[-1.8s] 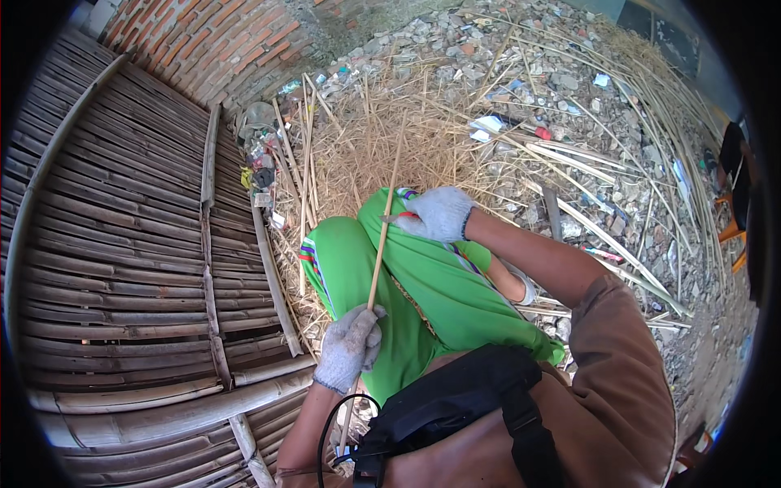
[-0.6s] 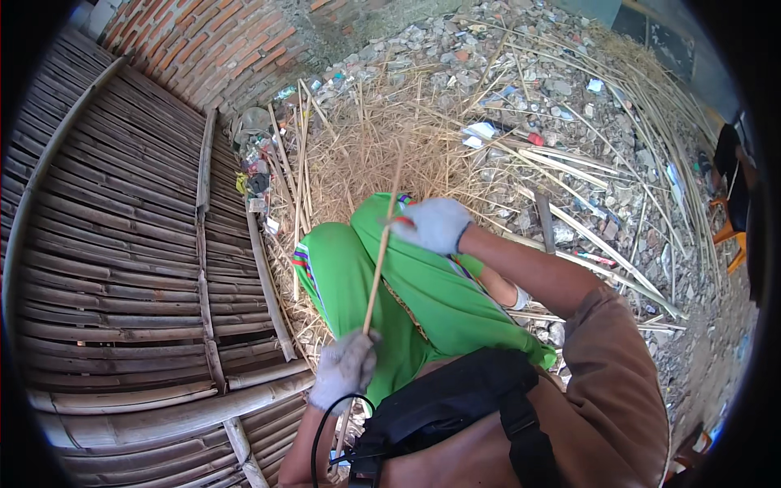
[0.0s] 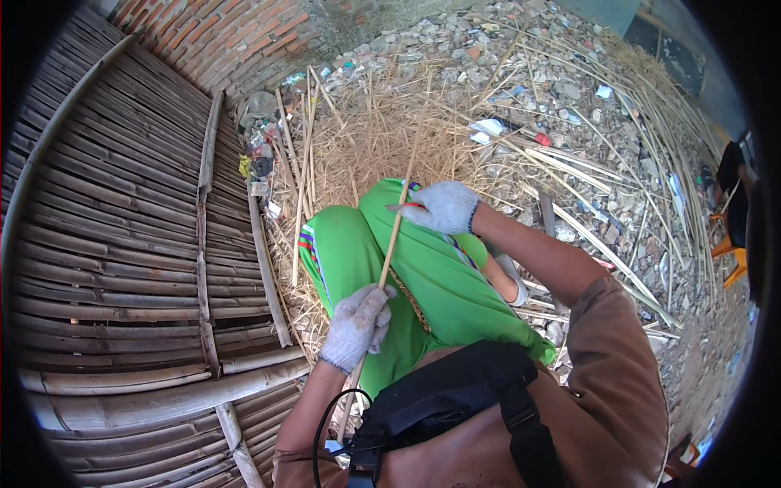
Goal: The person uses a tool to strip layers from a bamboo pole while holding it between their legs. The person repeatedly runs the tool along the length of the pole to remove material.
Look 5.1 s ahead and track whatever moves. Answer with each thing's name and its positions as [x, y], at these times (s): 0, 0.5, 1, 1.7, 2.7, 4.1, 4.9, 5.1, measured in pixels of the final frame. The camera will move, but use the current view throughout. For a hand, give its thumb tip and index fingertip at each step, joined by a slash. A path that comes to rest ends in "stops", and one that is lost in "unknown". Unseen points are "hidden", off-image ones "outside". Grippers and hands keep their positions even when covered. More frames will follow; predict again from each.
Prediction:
long thin bamboo strip: [389, 256] [381, 271] [387, 268] [375, 298] [380, 256] [384, 264] [376, 269] [387, 243]
small red-handled knife: [409, 206] [404, 218] [406, 209] [410, 205] [415, 190] [410, 197] [431, 147] [415, 179]
left hand: [381, 292]/[393, 300] [370, 316]/[384, 322] [378, 312]/[391, 318] [356, 360]/[369, 367] [362, 296]/[380, 301] [366, 327]/[379, 335] [361, 334]/[373, 338] [373, 295]/[384, 301]
right hand: [403, 216]/[427, 216] [400, 226]/[425, 222] [401, 214]/[426, 215] [404, 211]/[423, 212] [411, 192]/[430, 197] [408, 202]/[426, 201] [430, 149]/[444, 158] [410, 182]/[427, 188]

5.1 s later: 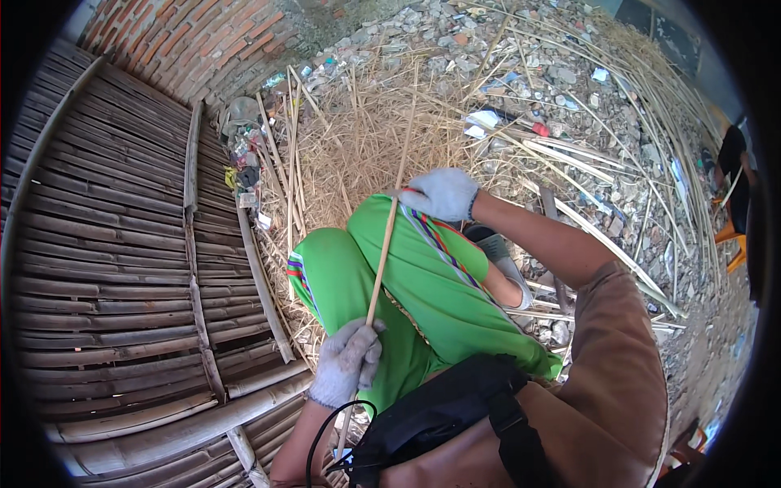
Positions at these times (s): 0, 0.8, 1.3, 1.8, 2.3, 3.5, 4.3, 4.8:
long thin bamboo strip: [381, 268] [382, 303] [377, 284] [376, 275] [379, 300] [367, 297] [380, 269] [383, 288]
small red-handled knife: [406, 189] [436, 137] [404, 188] [395, 218] [403, 204] [416, 128] [403, 198] [403, 229]
left hand: [370, 327]/[382, 329] [351, 401]/[363, 400] [366, 344]/[379, 345] [369, 325]/[381, 328] [366, 364]/[379, 366] [347, 405]/[357, 402] [369, 320]/[383, 323] [370, 345]/[384, 348]
right hand: [401, 194]/[420, 196] [435, 140]/[452, 146] [403, 194]/[418, 196] [390, 230]/[418, 221] [399, 215]/[420, 211] [411, 132]/[429, 138] [398, 207]/[413, 203] [401, 234]/[412, 230]

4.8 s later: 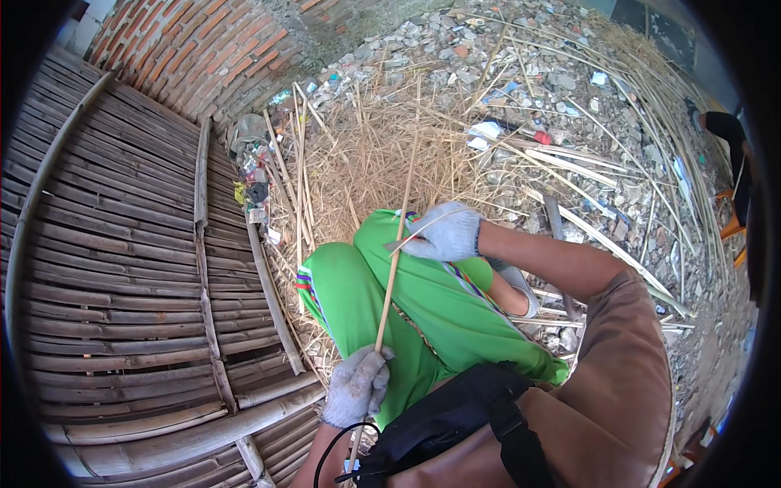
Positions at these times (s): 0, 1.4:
small red-handled knife: [406, 242] [439, 163]
right hand: [404, 246]/[416, 243] [426, 167]/[436, 181]

